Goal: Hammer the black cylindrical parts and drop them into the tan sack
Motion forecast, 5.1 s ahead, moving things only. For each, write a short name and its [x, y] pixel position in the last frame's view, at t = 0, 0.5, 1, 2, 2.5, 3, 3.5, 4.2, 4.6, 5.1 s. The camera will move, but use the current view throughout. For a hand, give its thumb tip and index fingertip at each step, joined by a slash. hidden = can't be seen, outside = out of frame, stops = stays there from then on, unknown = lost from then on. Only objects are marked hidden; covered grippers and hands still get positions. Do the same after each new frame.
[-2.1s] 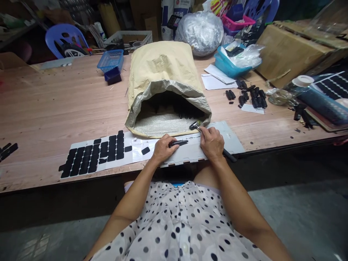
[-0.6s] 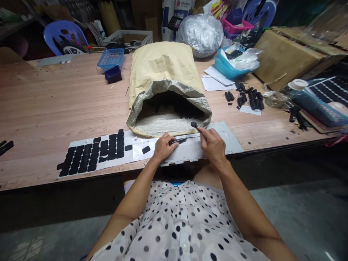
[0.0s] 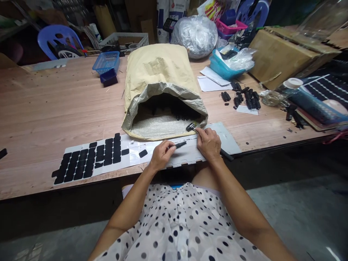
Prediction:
small metal hammer with black handle: [195, 130] [194, 129] [193, 130] [194, 129] [194, 129] [194, 130] [179, 143] [181, 144] [194, 128] [194, 129]
left hand: [174, 147]/[175, 150] [173, 177]/[174, 175] [178, 121]/[178, 123] [171, 147]/[173, 142] [172, 144]/[173, 142] [174, 146]/[173, 141] [173, 146]/[173, 144] [172, 146]/[173, 144] [171, 141]/[172, 144] [169, 139]/[166, 147]
right hand: [199, 134]/[195, 129] [199, 134]/[195, 129] [198, 135]/[194, 129] [199, 134]/[195, 129] [198, 135]/[195, 129] [199, 133]/[195, 129] [185, 148]/[176, 141] [188, 149]/[179, 144] [199, 132]/[194, 128] [198, 133]/[193, 128]

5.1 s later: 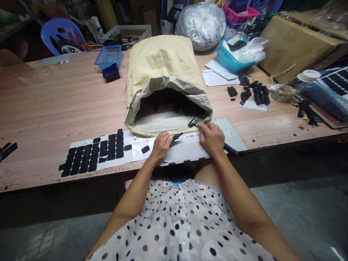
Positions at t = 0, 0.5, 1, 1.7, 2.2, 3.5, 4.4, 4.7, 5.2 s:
small metal hammer with black handle: [197, 125] [196, 125] [195, 125] [195, 125] [195, 126] [188, 133] [189, 133] [194, 125] [194, 125]
black cylindrical part: [176, 137] [177, 142] [179, 144] hidden hidden hidden hidden hidden hidden
black cylindrical part: hidden hidden hidden hidden hidden [175, 140] [174, 139] [175, 136] [166, 133]
left hand: [171, 135]/[168, 144] [172, 141]/[171, 152] [173, 142]/[171, 153] [179, 173]/[177, 173] [166, 116]/[166, 115] [175, 142]/[175, 140] [175, 141]/[175, 140] [172, 135]/[172, 141] [164, 128]/[167, 137]
right hand: [201, 130]/[196, 125] [201, 130]/[196, 125] [201, 130]/[196, 125] [200, 129]/[196, 125] [199, 131]/[196, 125] [192, 139]/[186, 132] [194, 137]/[188, 132] [198, 127]/[194, 124] [197, 130]/[194, 125]

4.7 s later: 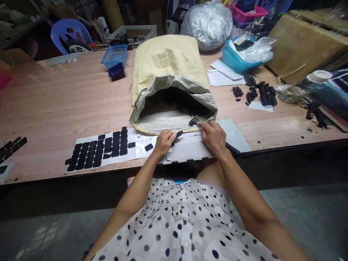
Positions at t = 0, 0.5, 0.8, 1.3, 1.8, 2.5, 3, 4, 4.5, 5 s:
small metal hammer with black handle: [198, 124] [198, 124] [197, 124] [196, 124] [196, 124] [195, 124] [196, 123] [187, 136] [186, 138] [198, 123]
black cylindrical part: [178, 135] [170, 132] [170, 141] [188, 177] hidden hidden hidden hidden hidden hidden
left hand: [175, 134]/[175, 140] [168, 127]/[171, 135] [171, 137]/[173, 144] [188, 176]/[184, 180] [190, 181]/[189, 181] [175, 110]/[174, 106] [176, 143]/[177, 140] [177, 143]/[177, 141] [177, 142]/[177, 140] [177, 140]/[177, 140]
right hand: [202, 127]/[198, 123] [201, 129]/[197, 124] [201, 128]/[198, 124] [200, 128]/[197, 123] [199, 129]/[197, 124] [200, 128]/[196, 124] [200, 128]/[198, 124] [189, 141]/[184, 135] [191, 143]/[183, 136] [203, 129]/[197, 122]

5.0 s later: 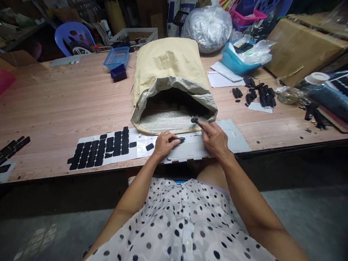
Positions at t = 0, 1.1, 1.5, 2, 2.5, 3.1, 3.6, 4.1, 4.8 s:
small metal hammer with black handle: [198, 123] [198, 124] [197, 124] [196, 124] [196, 126] [195, 126] [201, 127] [214, 150] [216, 148]
black cylindrical part: [178, 139] [187, 176] hidden hidden hidden hidden hidden hidden hidden
left hand: [178, 140]/[178, 140] [186, 176]/[182, 176] [177, 173]/[176, 171] [172, 118]/[173, 117] [158, 107]/[159, 106] unknown
right hand: [204, 129]/[197, 122] [202, 130]/[197, 124] [201, 130]/[197, 123] [201, 131]/[197, 125] [200, 132]/[196, 125] [200, 132]/[196, 125] [197, 132]/[194, 127] [193, 136]/[188, 132] [193, 133]/[191, 127]

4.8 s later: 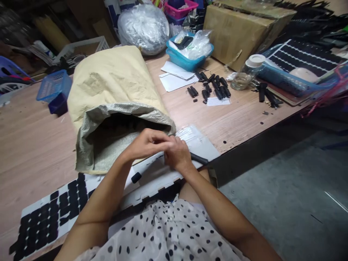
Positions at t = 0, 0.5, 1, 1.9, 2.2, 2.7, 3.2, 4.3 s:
small metal hammer with black handle: [192, 156] [167, 140] [167, 139] [173, 140] [167, 158] [155, 162] [159, 161] [172, 147]
black cylindrical part: hidden hidden [147, 144] [153, 161] stops
left hand: [175, 146]/[171, 147] [156, 128]/[154, 130] [145, 150]/[148, 146] [152, 164]/[153, 160] [153, 164]/[154, 158] [154, 164]/[156, 159] [155, 163]/[156, 159] [147, 159]/[149, 168]
right hand: [166, 147]/[163, 141] [172, 144]/[167, 138] [173, 143]/[168, 138] [177, 145]/[170, 139] [171, 164]/[166, 158] [162, 170]/[150, 163] [167, 168]/[156, 161] [179, 153]/[172, 146]

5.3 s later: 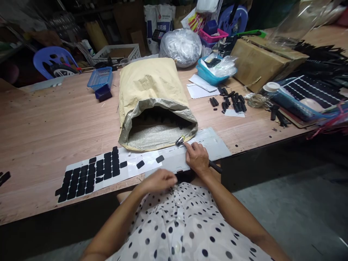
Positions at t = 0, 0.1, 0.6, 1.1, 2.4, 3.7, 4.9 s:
small metal hammer with black handle: [184, 144] [183, 144] [182, 145] [187, 143] [177, 150] [190, 145] [191, 145]
black cylindrical part: hidden hidden [176, 130] [169, 151] [169, 153] [171, 151] [172, 152]
left hand: [177, 179]/[176, 184] [176, 151]/[176, 157] [177, 133]/[176, 133] [165, 155]/[167, 152] [170, 155]/[170, 153] [167, 156]/[169, 152] [170, 160]/[169, 149]
right hand: [189, 150]/[183, 143] [188, 150]/[183, 144] [188, 152]/[182, 145] [193, 148]/[187, 142] [183, 157]/[174, 150] [191, 149]/[188, 143] [192, 149]/[189, 143]

